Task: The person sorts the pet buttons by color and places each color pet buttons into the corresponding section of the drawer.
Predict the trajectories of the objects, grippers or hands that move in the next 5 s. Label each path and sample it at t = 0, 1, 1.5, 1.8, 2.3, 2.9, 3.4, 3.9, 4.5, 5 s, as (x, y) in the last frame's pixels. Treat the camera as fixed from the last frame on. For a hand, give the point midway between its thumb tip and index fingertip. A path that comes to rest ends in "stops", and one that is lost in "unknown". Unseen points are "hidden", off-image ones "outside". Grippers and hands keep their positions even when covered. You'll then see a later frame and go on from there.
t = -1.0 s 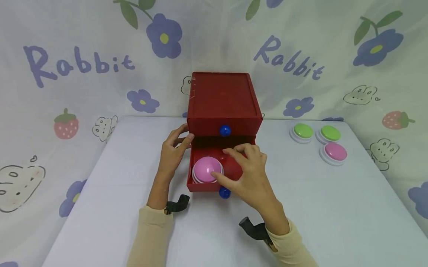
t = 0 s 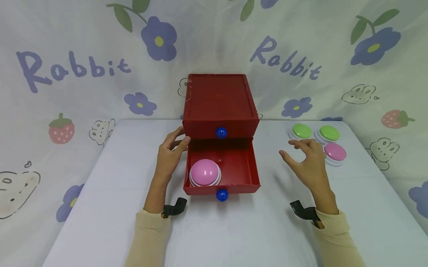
pink pet button: (334, 154) (334, 153) (334, 153) (336, 154) (322, 145) (297, 144) (280, 148) (261, 155) (243, 157) (233, 160)
right hand: (280, 150) (331, 151) (333, 157) (335, 156) (319, 148) (295, 148) (278, 153) (258, 160) (240, 162) (239, 167)

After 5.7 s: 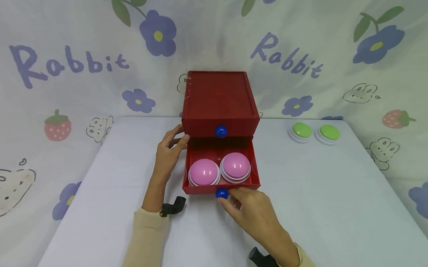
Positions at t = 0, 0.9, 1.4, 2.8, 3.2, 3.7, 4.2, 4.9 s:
red drawer with blue knob: (221, 171) (221, 164) (221, 163) (220, 146) stops
red drawer with blue knob: hidden hidden hidden (217, 157) (217, 157) (218, 156) (218, 159) (219, 168)
right hand: (217, 204) (217, 187) (215, 186) (214, 154) (214, 153) (211, 164) (211, 168) (212, 184)

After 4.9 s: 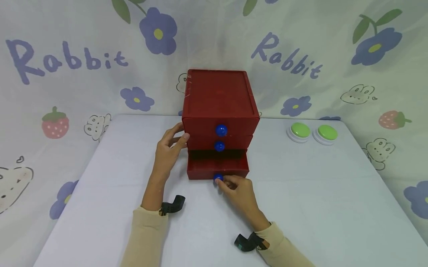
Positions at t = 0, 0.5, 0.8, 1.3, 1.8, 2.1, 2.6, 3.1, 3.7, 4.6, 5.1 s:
green pet button: (300, 132) (300, 132) (300, 132) (300, 132) (300, 132) (300, 132) (300, 132) (301, 131) (301, 131) (300, 137) (299, 141)
red drawer with blue knob: (218, 167) (218, 174) (219, 179) stops
right hand: (211, 184) (212, 198) (212, 207) (212, 212) (234, 222) (267, 181) (299, 145) (298, 137) (296, 134) (294, 141) (292, 145)

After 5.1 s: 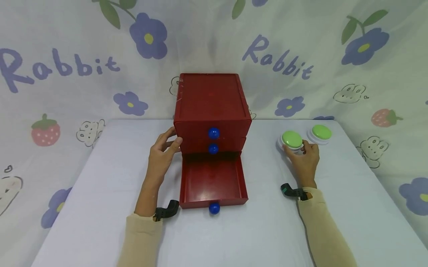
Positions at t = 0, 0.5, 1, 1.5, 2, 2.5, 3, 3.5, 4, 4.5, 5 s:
green pet button: (292, 141) (289, 143) (287, 144) (285, 146) (283, 148) (279, 149) (275, 151) (270, 154) (267, 158) (261, 161) (252, 164)
right hand: (287, 145) (285, 147) (283, 148) (281, 149) (278, 152) (275, 153) (270, 156) (265, 160) (262, 163) (257, 165) (248, 168)

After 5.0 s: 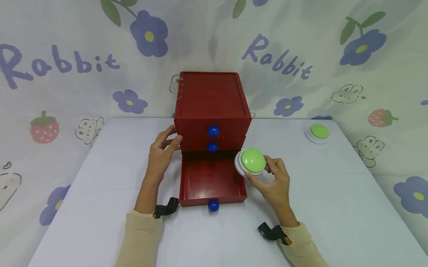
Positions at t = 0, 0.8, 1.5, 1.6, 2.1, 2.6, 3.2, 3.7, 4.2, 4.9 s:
green pet button: (251, 162) (223, 171) (204, 177) (204, 176) (198, 187) stops
right hand: (247, 166) (220, 175) (199, 181) (198, 181) (195, 181) (238, 158) (292, 145) (312, 139) (316, 136) (316, 134)

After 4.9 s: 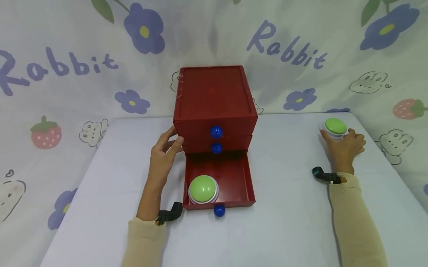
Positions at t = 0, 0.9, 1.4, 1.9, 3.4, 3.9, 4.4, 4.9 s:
green pet button: (335, 128) (333, 128) (332, 128) (322, 136) (281, 165) (263, 175) (246, 181) (235, 185)
right hand: (332, 130) (332, 129) (329, 130) (317, 138) (275, 166) (259, 176) (242, 181) (230, 185)

